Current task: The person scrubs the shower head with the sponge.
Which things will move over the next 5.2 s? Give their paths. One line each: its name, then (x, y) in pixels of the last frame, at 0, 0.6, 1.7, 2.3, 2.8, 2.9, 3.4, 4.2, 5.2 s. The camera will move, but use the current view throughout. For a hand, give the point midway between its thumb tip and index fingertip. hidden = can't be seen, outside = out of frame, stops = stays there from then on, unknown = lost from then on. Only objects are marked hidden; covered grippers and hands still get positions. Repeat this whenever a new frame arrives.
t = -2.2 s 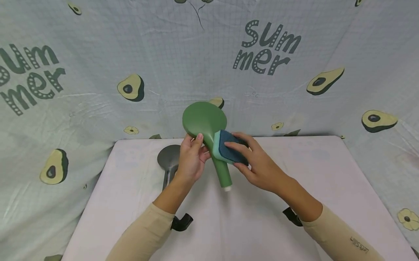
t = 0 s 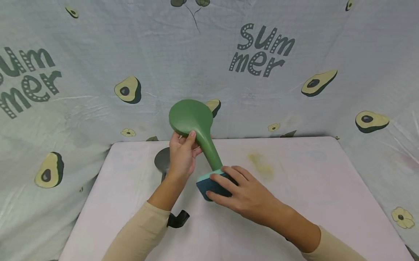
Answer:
green shower head: (199, 133) (201, 132) (201, 138) (210, 152) (214, 163) (215, 164) (222, 169) (227, 167) (225, 172)
blue and mint sponge: (215, 185) (231, 174) (247, 173) (268, 159) (267, 158) (267, 158) (263, 164) (262, 168) (260, 168)
left hand: (189, 126) (189, 127) (190, 132) (200, 148) (206, 160) (207, 161) (214, 165) (216, 165) (182, 164)
right hand: (215, 195) (231, 181) (245, 181) (266, 166) (264, 166) (264, 166) (260, 171) (259, 175) (258, 174)

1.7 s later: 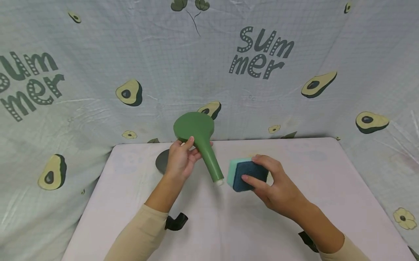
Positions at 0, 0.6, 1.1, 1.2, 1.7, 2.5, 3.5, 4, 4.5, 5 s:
green shower head: (200, 141) (209, 155) (214, 165) (215, 166) (222, 171) (227, 168) (225, 174) stops
gray metallic shower head: (162, 165) (162, 165) (162, 165) (162, 165) (162, 165) (162, 165) (162, 165) (162, 165) (167, 172) (167, 173)
blue and mint sponge: (247, 175) (268, 160) (267, 160) (267, 160) (263, 166) (262, 170) (260, 169) (257, 169) (252, 170) (251, 171)
left hand: (190, 134) (201, 150) (206, 161) (208, 162) (215, 166) (217, 166) (183, 165) (160, 173) (165, 183) (169, 179)
right hand: (245, 183) (266, 168) (265, 167) (264, 168) (261, 172) (259, 177) (258, 176) (254, 176) (249, 178) (248, 179)

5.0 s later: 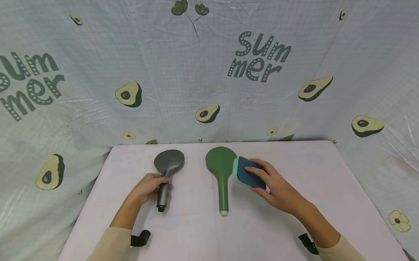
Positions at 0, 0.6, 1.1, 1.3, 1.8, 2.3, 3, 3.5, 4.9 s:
gray metallic shower head: (167, 172) (171, 164) (181, 153) (191, 152) (219, 143) (225, 156) (222, 163) (216, 159) (223, 151)
blue and mint sponge: (249, 173) (249, 171) (240, 162) (234, 160) (223, 160) (228, 139) (224, 148) (216, 144) (239, 122)
left hand: (167, 180) (172, 174) (184, 169) (192, 168) (214, 166) (219, 169) (218, 169) (213, 164) (214, 166)
right hand: (246, 180) (245, 178) (238, 170) (231, 168) (221, 168) (225, 147) (221, 155) (215, 150) (233, 130)

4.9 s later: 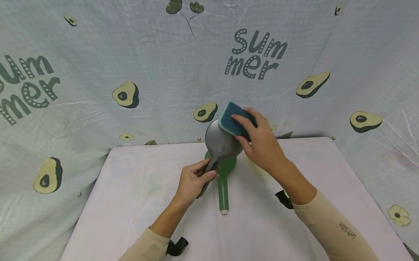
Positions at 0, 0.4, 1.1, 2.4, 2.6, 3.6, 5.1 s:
gray metallic shower head: (218, 150) (215, 141) (216, 144) (213, 149) (208, 145) (217, 152) (214, 153)
blue and mint sponge: (236, 121) (221, 147) (239, 113) (235, 116) (229, 130) (229, 114) (217, 139)
left hand: (212, 165) (214, 161) (213, 160) (207, 163) (206, 159) (214, 164) (215, 162)
right hand: (230, 128) (217, 153) (235, 118) (232, 117) (226, 137) (225, 122) (213, 148)

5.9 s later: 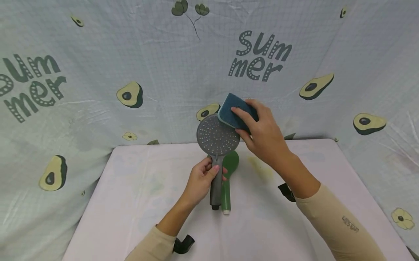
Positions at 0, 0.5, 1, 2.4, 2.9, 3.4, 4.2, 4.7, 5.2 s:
gray metallic shower head: (217, 149) (210, 142) (212, 146) (213, 147) (204, 142) (212, 147) (217, 150) (206, 160) (206, 158)
blue and mint sponge: (237, 113) (223, 150) (223, 136) (232, 123) (233, 139) (242, 131) (251, 136) (225, 149) (224, 147)
left hand: (218, 163) (214, 157) (214, 156) (217, 162) (207, 155) (205, 158) stops
right hand: (231, 121) (219, 157) (220, 144) (229, 132) (232, 139) (241, 134) (249, 138) (223, 156) (220, 157)

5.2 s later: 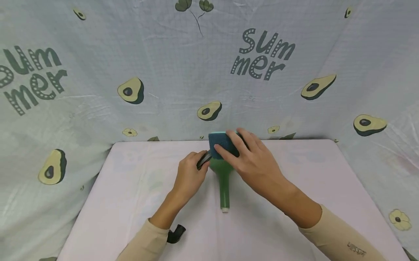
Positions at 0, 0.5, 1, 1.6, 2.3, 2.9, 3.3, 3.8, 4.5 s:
gray metallic shower head: (207, 156) (227, 141) (211, 149) (209, 146) (216, 141) (209, 135) (207, 131) (203, 129) (204, 126)
blue and mint sponge: (225, 145) (213, 155) (235, 145) (249, 147) (238, 142) (221, 184) (220, 151) (224, 165) (225, 176)
left hand: (205, 157) (204, 163) (209, 156) (200, 140) (206, 137) (199, 130) (198, 128) (192, 126) (192, 123)
right hand: (221, 155) (211, 162) (231, 152) (244, 154) (234, 150) (220, 186) (217, 158) (220, 170) (222, 182)

